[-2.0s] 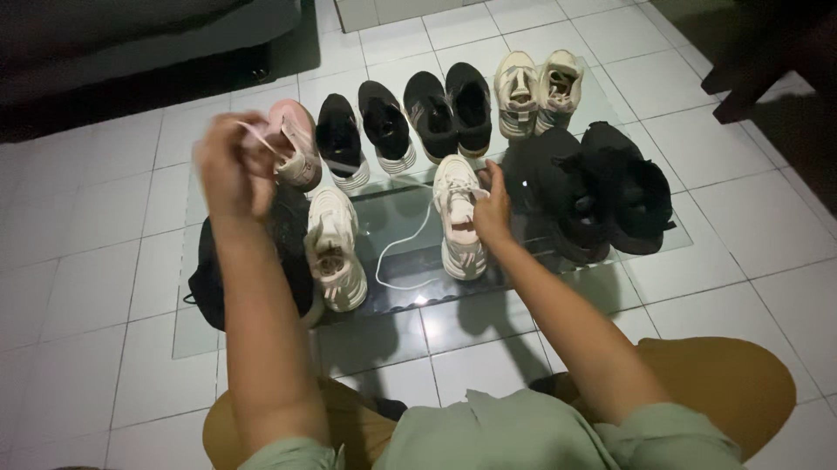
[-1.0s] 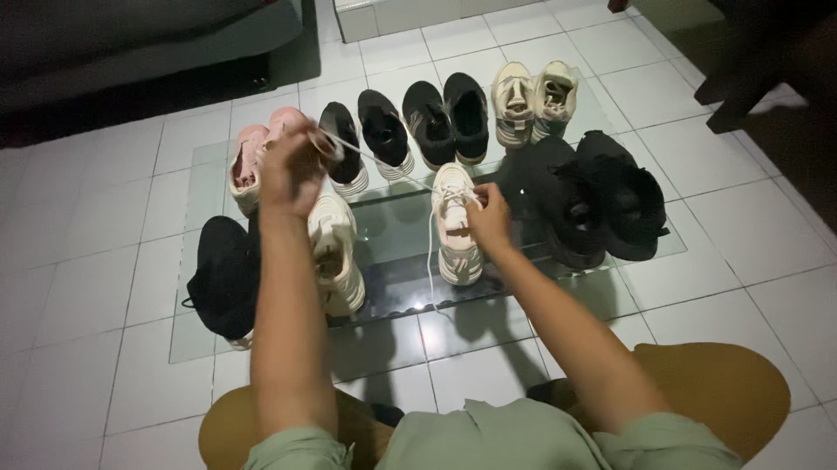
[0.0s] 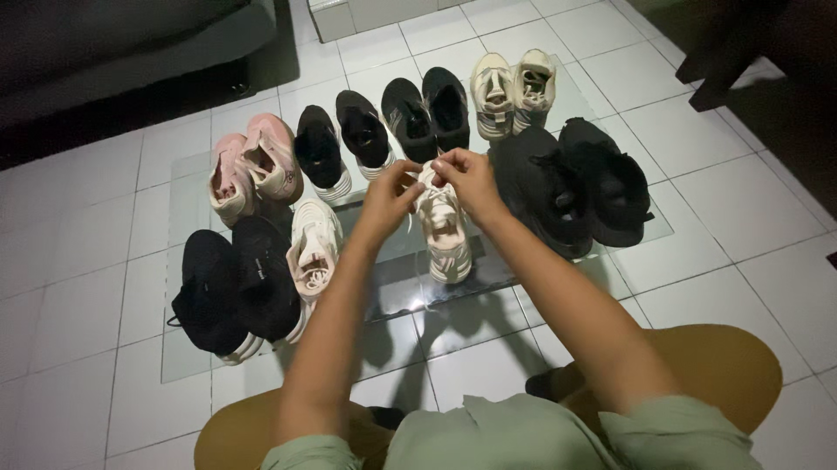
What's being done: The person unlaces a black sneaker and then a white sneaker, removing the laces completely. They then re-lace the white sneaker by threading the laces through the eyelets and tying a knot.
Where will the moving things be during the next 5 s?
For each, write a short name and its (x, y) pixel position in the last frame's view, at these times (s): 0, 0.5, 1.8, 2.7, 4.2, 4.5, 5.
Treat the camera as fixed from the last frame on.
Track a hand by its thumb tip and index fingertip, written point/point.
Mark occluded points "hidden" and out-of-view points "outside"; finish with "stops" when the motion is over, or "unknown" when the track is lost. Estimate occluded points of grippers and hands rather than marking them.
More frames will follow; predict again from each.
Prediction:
white sneaker with pink lining: (443, 225) (445, 226) (445, 217) (438, 212) (450, 205) (450, 207) (448, 212)
white shoelace: (432, 191) (448, 203) (451, 197) (456, 179) (448, 184) stops
left hand: (425, 184)/(421, 178) (445, 193)/(443, 190) (452, 195)/(451, 189) (420, 208)/(419, 175) (451, 224)/(443, 205) (459, 227)/(447, 206) (430, 176)/(426, 171)
right hand: (435, 163)/(432, 165) (460, 206)/(454, 197) (465, 188)/(458, 191) (653, 25)/(647, 24) (468, 202)/(469, 179) stops

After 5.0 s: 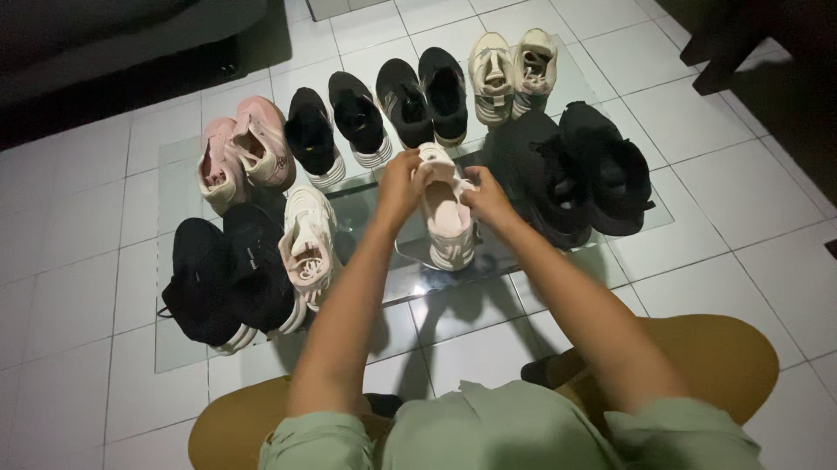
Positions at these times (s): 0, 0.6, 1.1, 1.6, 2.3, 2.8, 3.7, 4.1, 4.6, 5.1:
white sneaker with pink lining: (445, 209) (429, 212) (429, 212) (429, 212) (413, 210) (427, 221) (426, 219) (429, 226) stops
white shoelace: (445, 176) (453, 193) (446, 186) (422, 178) (404, 189) (428, 196) (436, 192) (426, 198) (414, 198) (416, 197)
left hand: (426, 170)/(423, 165) (420, 220)/(427, 187) (417, 213)/(412, 215) (357, 183)/(375, 185) (348, 182)/(365, 184) (413, 201)/(407, 191) (401, 204)/(405, 202) (407, 204)/(411, 204) (407, 204)/(415, 206) (419, 203)/(422, 201)
right hand: (463, 196)/(466, 172) (476, 173)/(466, 168) (560, 26)/(547, 3) (580, 73)/(574, 65) (436, 194)/(433, 178) (446, 214)/(445, 190) (474, 161)/(470, 153) (434, 187)/(437, 181) (429, 199)/(432, 195) (430, 197)/(428, 179)

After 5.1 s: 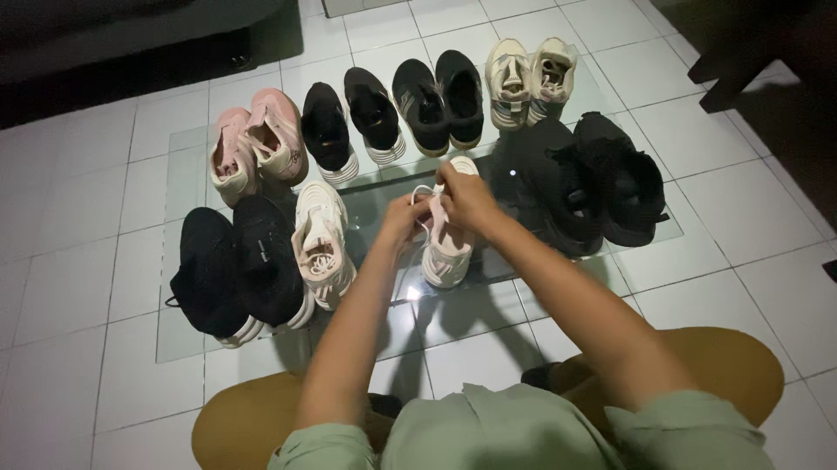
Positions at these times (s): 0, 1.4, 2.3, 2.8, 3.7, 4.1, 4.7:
white shoelace: (429, 196) (436, 203) (441, 198) (444, 201) (444, 199) (453, 197) (460, 202)
left hand: (430, 201)/(433, 200) (366, 153)/(372, 144) (409, 172)/(408, 162) (423, 198)/(424, 189) (412, 171)/(414, 161) (448, 189)/(447, 186) (458, 204)/(457, 195)
right hand: (443, 196)/(442, 178) (475, 210)/(475, 213) (472, 217)/(478, 197) (478, 217)/(488, 190) (483, 213)/(478, 201) (482, 209)/(475, 197) (472, 201)/(469, 208)

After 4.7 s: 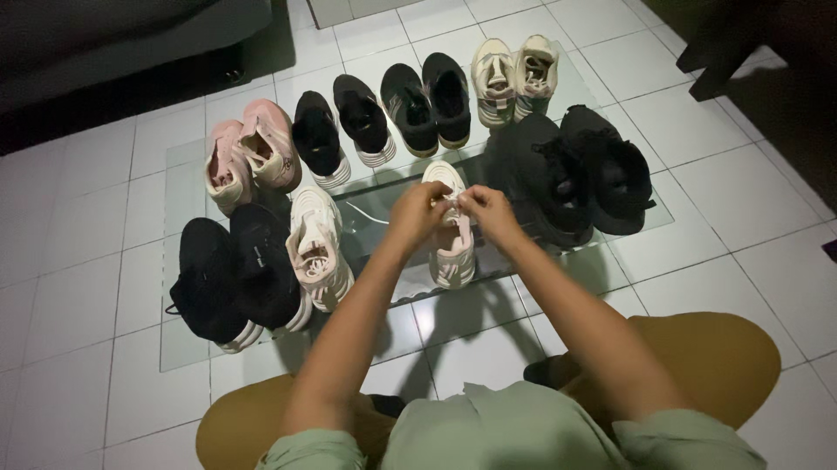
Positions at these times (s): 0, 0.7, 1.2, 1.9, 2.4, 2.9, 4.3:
left hand: (446, 201)/(446, 193) (448, 209)/(446, 203) (456, 207)/(450, 205) (461, 211)/(456, 212) (441, 229)/(429, 184) (431, 217)/(421, 210) (427, 215)/(412, 197)
right hand: (461, 199)/(459, 205) (474, 210)/(478, 184) (474, 209)/(479, 182) (476, 204)/(476, 185) (512, 168)/(513, 171) (613, 77)/(611, 74) (470, 196)/(468, 187)

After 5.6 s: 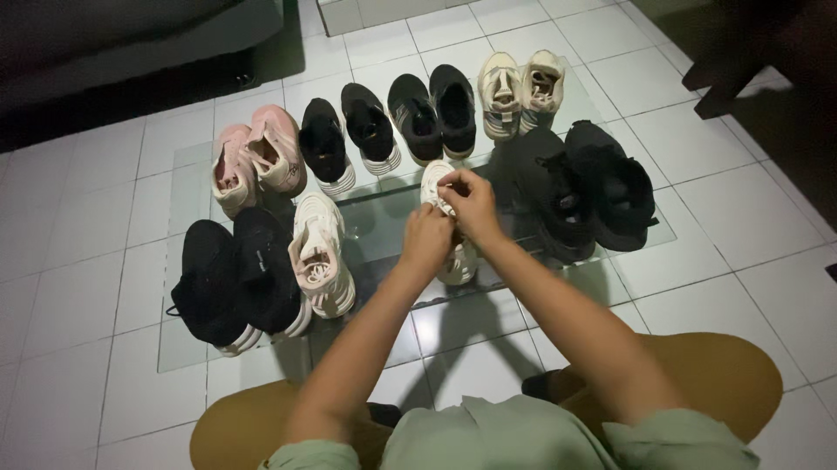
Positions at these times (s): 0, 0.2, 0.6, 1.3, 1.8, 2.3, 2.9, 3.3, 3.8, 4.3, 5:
white sneaker with pink lining: (450, 225) (449, 226) (450, 224) (450, 225) (449, 223) (449, 226) (452, 227) (490, 202) (499, 200) (502, 213) (502, 213)
white sneaker with pink lining: (322, 255) (322, 255) (322, 255) (322, 255) (322, 255) (322, 255) (322, 255) (322, 255) (322, 255) (321, 263) (421, 245)
white shoelace: (445, 204) (443, 202) (446, 205) (449, 211) (447, 206) (447, 209) (499, 187) stops
left hand: (454, 233)/(450, 228) (448, 234)/(447, 231) (444, 224)/(439, 209) (436, 224)/(428, 203) (452, 234)/(445, 218) (459, 240)/(450, 237) (444, 229)/(435, 215) (475, 213)/(475, 194) (498, 214)/(488, 193) (309, 231)/(300, 217) (401, 232)/(403, 210)
right hand: (440, 191)/(441, 186) (442, 194)/(443, 189) (463, 212)/(451, 201) (477, 227)/(473, 219) (467, 224)/(457, 214) (469, 222)/(458, 205) (460, 230)/(469, 192) (510, 203)/(515, 172) (512, 227)/(506, 205) (419, 231)/(408, 212) (439, 220)/(434, 199)

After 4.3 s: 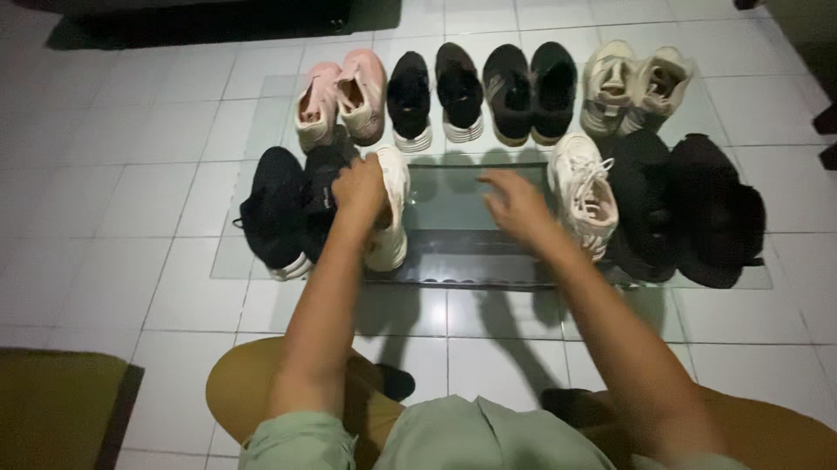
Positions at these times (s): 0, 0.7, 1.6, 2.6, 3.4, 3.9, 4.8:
white sneaker with pink lining: (386, 209) (487, 215) (496, 213) (500, 218) (500, 218) (500, 218) (493, 229)
white shoelace: (387, 216) (387, 216) (504, 180) (493, 186) (490, 136) (489, 155) (522, 214)
left hand: (380, 176)/(374, 161) (469, 198)/(476, 177) (495, 140)/(487, 138) (479, 144)/(482, 123) (371, 127)/(372, 117) (325, 143)/(315, 127) (480, 204)/(479, 186)
right hand: (490, 200)/(484, 178) (509, 195)/(510, 173) (526, 184)/(521, 170) (539, 142)/(530, 142) (638, 142)/(630, 133) (696, 155)/(688, 135) (678, 41)/(667, 36)

